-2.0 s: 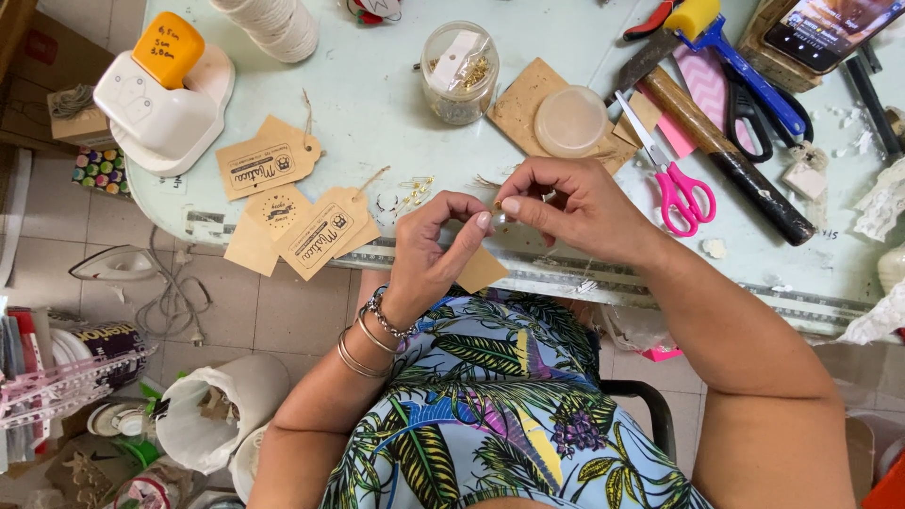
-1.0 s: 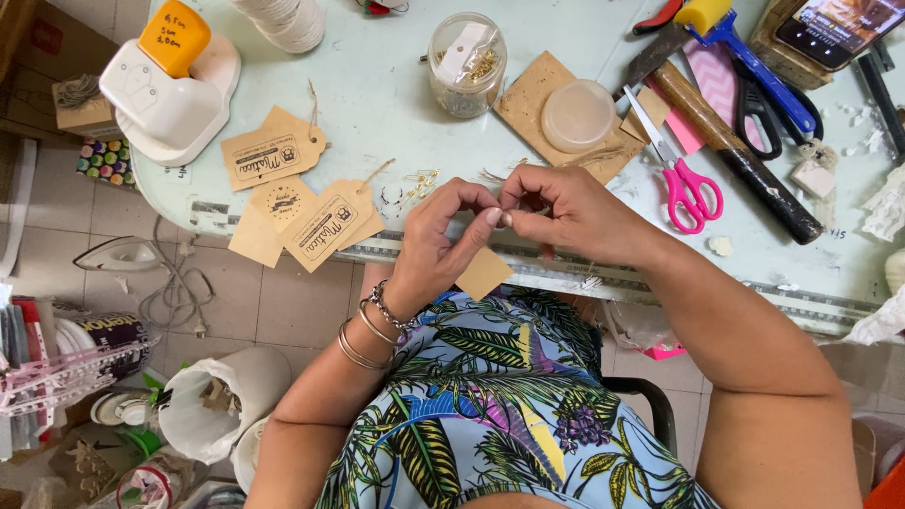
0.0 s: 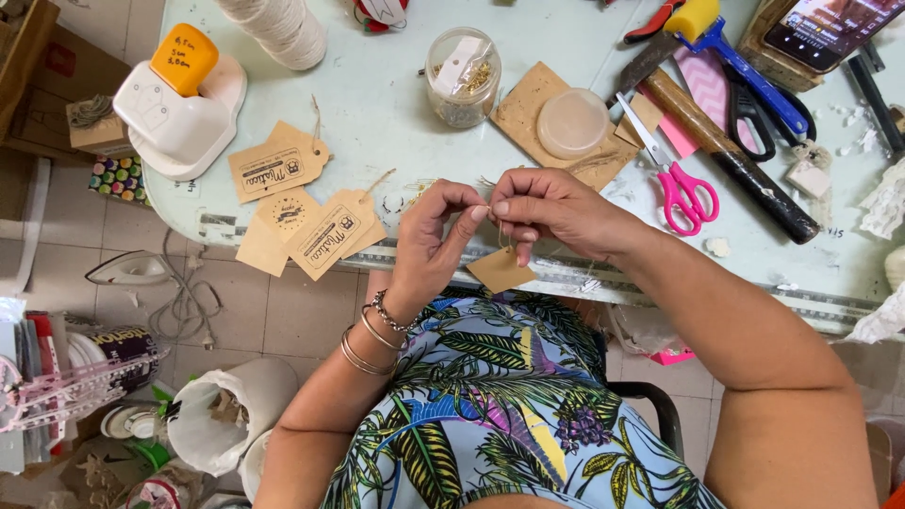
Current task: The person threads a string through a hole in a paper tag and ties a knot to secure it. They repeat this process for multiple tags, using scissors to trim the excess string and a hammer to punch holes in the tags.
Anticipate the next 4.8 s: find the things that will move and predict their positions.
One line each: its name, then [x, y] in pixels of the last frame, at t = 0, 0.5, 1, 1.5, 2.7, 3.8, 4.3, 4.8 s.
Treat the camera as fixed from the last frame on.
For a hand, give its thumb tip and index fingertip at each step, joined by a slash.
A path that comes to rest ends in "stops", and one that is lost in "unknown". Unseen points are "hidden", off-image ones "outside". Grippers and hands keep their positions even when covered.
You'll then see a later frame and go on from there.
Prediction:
kraft paper tag: [501, 270] [488, 261] [505, 243] [506, 244] [499, 256] [492, 233] [552, 233] [598, 262]
pink-handled scissors: [669, 174] [669, 174] [669, 174] [669, 174] [669, 174] [680, 160] [668, 319] [740, 266]
short piece of twine: [498, 225] [486, 208] [493, 199] [501, 194] [487, 213] hidden hidden hidden
left hand: [475, 206]/[481, 203] [464, 195]/[473, 197] [484, 216]/[480, 214] [483, 203]/[486, 196] [468, 209]/[475, 205] [493, 212]/[507, 204] [559, 215]/[568, 201] [615, 244]/[625, 242]
right hand: [494, 207]/[496, 218] [497, 208]/[485, 201] [505, 195]/[498, 181] [511, 208]/[506, 184] [493, 212]/[491, 205] [674, 202]/[694, 145] [648, 362]/[656, 285] [683, 289]/[738, 256]

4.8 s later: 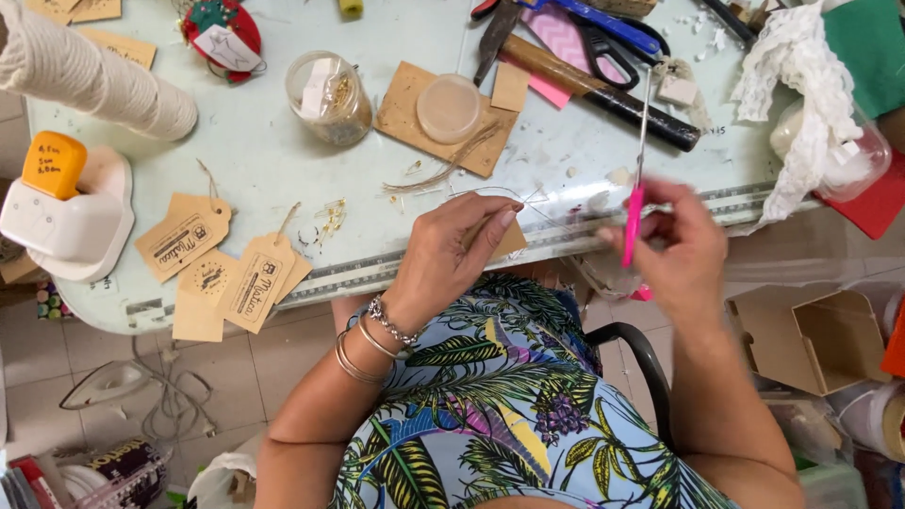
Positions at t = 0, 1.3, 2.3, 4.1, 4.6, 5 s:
kraft paper tag: [501, 235] [391, 256] [365, 244] [332, 222] [327, 235] [309, 226]
pink-handled scissors: [636, 195] [617, 154] [619, 163] stops
left hand: [508, 213]/[519, 208] [382, 240]/[389, 238] [354, 241]/[351, 235] [317, 233]/[315, 217] [322, 259]/[323, 263] [301, 250]/[295, 250]
right hand: [599, 232]/[636, 186] [613, 115]/[615, 113] [491, 137]/[485, 133] unknown

